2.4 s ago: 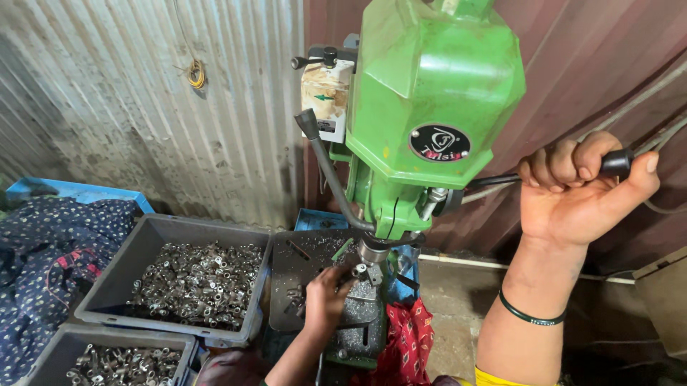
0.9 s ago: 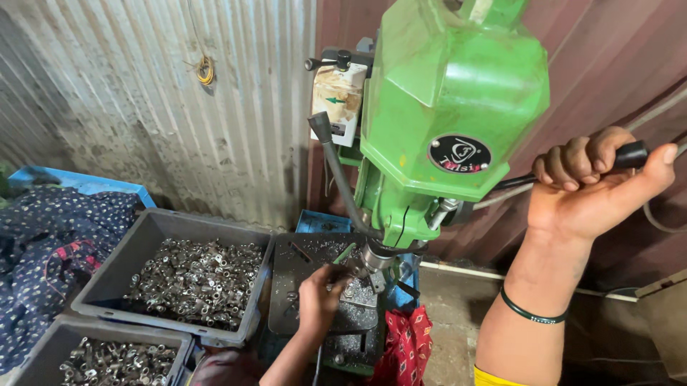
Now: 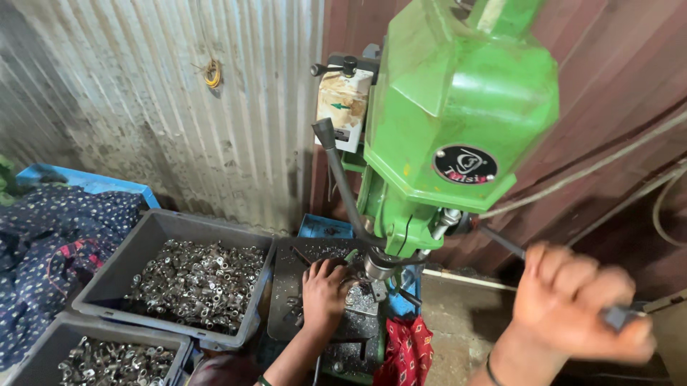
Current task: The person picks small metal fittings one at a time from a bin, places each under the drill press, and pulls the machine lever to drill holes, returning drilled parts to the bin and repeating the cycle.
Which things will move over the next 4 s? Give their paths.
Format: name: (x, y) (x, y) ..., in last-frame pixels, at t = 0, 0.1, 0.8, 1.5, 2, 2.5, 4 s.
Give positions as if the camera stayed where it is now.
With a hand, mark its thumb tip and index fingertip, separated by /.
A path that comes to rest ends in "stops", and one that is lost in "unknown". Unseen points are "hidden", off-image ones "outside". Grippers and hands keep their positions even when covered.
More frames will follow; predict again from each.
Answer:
drill press feed lever with black grip: (522, 253) (517, 270) (544, 203) (542, 199) (537, 198) (539, 199) (533, 236)
left hand: (355, 282)/(349, 273) (353, 280)/(347, 270) (338, 274)/(333, 262) (301, 303)/(309, 289) (301, 298)/(305, 284) (353, 285)/(345, 278) (351, 282)/(345, 273)
right hand: (673, 323)/(589, 302) (623, 358)/(569, 333) outside/(620, 221) (684, 192)/(620, 200) outside/(615, 206) outside/(615, 202) outside/(606, 271)

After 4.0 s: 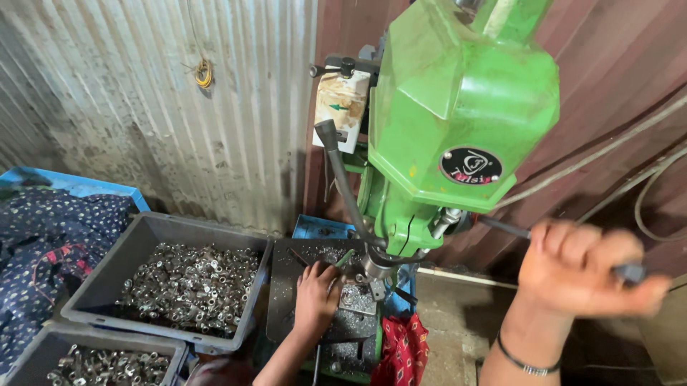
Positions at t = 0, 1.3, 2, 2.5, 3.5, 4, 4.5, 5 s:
drill press feed lever with black grip: (526, 234) (518, 277) (538, 242) (541, 192) (535, 193) (529, 231) (508, 277) (539, 196)
left hand: (347, 282)/(340, 273) (349, 288)/(350, 278) (352, 284)/(352, 274) (308, 329)/(316, 303) (354, 285)/(346, 270) (358, 289)/(347, 276) (354, 293)/(346, 280) (346, 277)/(340, 278)
right hand: (681, 286)/(596, 266) (615, 342)/(575, 334) outside/(612, 279) (656, 184)/(616, 200) (670, 183)/(601, 205) (662, 260)/(595, 264) (589, 355)/(556, 339) outside/(614, 213)

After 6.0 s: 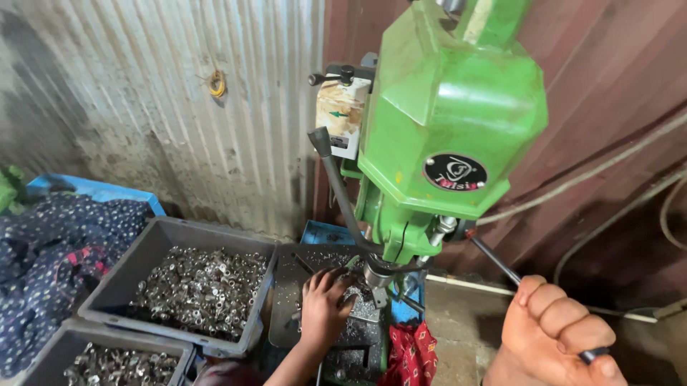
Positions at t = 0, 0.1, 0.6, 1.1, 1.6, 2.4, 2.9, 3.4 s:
drill press feed lever with black grip: (516, 280) (515, 282) (532, 246) (541, 195) (538, 198) (538, 201) (530, 247) (521, 287)
small metal fitting: hidden hidden hidden hidden (328, 300) (356, 290) stops
left hand: (354, 299)/(353, 277) (354, 301)/(353, 276) (351, 295)/(349, 279) (301, 294)/(288, 286) (330, 307)/(320, 289) (354, 297)/(347, 283) stops
right hand: (612, 359)/(569, 343) (606, 364)/(566, 349) (676, 299)/(600, 285) outside/(620, 193) outside/(615, 205) (685, 191)/(607, 213) (662, 313)/(594, 298) (611, 377)/(566, 352)

